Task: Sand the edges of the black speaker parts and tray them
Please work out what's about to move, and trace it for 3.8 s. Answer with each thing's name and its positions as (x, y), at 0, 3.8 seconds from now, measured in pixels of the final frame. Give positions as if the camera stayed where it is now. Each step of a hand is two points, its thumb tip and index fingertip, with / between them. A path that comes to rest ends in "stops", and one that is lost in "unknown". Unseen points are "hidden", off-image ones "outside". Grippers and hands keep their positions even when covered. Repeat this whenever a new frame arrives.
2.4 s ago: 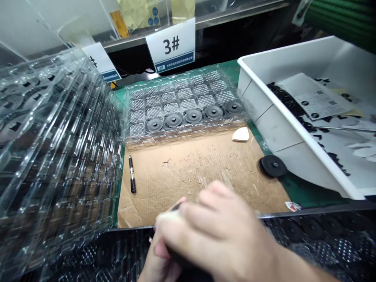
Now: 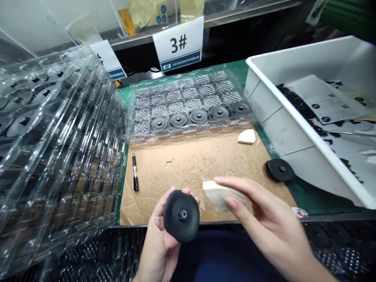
black speaker disc: (182, 216) (187, 223)
white wedge sanding sponge: (223, 197) (193, 193)
left hand: (175, 238)/(174, 191) (169, 234)/(182, 202)
right hand: (218, 204)/(206, 190) (204, 198)/(187, 201)

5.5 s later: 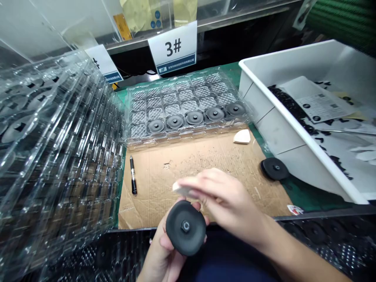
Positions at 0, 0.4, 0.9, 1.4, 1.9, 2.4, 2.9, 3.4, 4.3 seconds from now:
black speaker disc: (186, 228) (181, 224) (178, 213) (182, 221) (179, 228) (179, 219) (171, 212) (165, 215) (171, 219)
white wedge sanding sponge: (184, 189) (203, 215) (184, 228) (180, 231) (201, 202) (160, 246) (194, 210) (205, 198) hidden
left hand: (166, 240)/(180, 197) (159, 231)/(175, 197) (175, 220)/(176, 196) (177, 233)/(184, 201) (158, 233)/(174, 201) (166, 230)/(177, 209) (153, 222)/(161, 193) (147, 223)/(156, 193) (175, 232)/(147, 192)
right hand: (195, 194)/(178, 191) (203, 210)/(194, 209) (184, 227)/(168, 224) (195, 230)/(174, 231) (205, 200)/(195, 198) (169, 247)/(162, 243) (193, 207)/(185, 206) (202, 197)/(192, 193) (182, 229)/(170, 211)

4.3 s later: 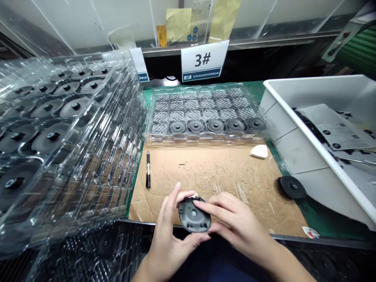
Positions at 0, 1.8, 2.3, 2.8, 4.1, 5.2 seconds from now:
black speaker disc: (194, 215) (160, 126) stops
white wedge sanding sponge: hidden (190, 199) (190, 199) (190, 199) (197, 193) (223, 197)
black speaker disc: hidden hidden (275, 208) (206, 218) (200, 216) hidden
left hand: (200, 227)/(176, 184) (170, 180)/(173, 176) (228, 230)/(221, 201) (212, 230)/(201, 200) (205, 214)/(200, 194) unknown
right hand: (207, 225)/(196, 207) (327, 69)/(337, 49) (274, 228)/(245, 198) (223, 207)/(206, 193) (218, 217)/(199, 206) (239, 210)/(219, 209)

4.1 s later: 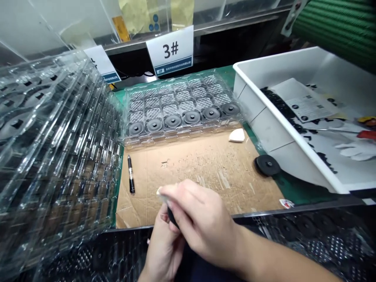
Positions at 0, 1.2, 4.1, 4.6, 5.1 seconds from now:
white wedge sanding sponge: (163, 195) (187, 195) (176, 204) (176, 198) (199, 197)
black speaker disc: (173, 216) hidden (180, 226) (174, 218) (163, 210)
right hand: (181, 217)/(165, 209) (198, 207)/(181, 209) (183, 208)/(171, 217) (179, 201)/(166, 205) (201, 191)/(193, 193)

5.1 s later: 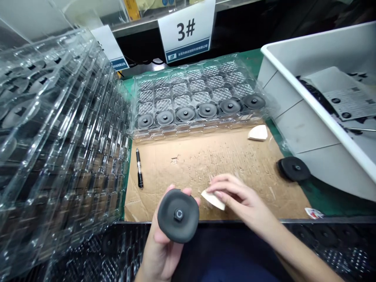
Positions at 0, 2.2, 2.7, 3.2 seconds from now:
white wedge sanding sponge: (214, 199) (227, 194) (176, 217) (218, 223)
black speaker disc: (178, 215) (189, 223) (182, 220) (176, 217)
left hand: (160, 222)/(172, 190) (165, 236)/(183, 194) unknown
right hand: (216, 193)/(207, 194) (225, 192)/(216, 185) (201, 214)/(182, 215) (216, 210)/(204, 210)

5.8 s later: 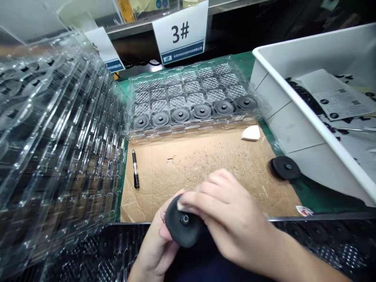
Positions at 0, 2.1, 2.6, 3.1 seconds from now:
white wedge sanding sponge: (183, 206) (194, 248) (193, 205) (181, 204)
black speaker disc: (184, 222) hidden hidden (196, 226)
right hand: (199, 210)/(182, 213) (231, 245)/(202, 240) (204, 218)/(189, 220) (205, 205)/(189, 207)

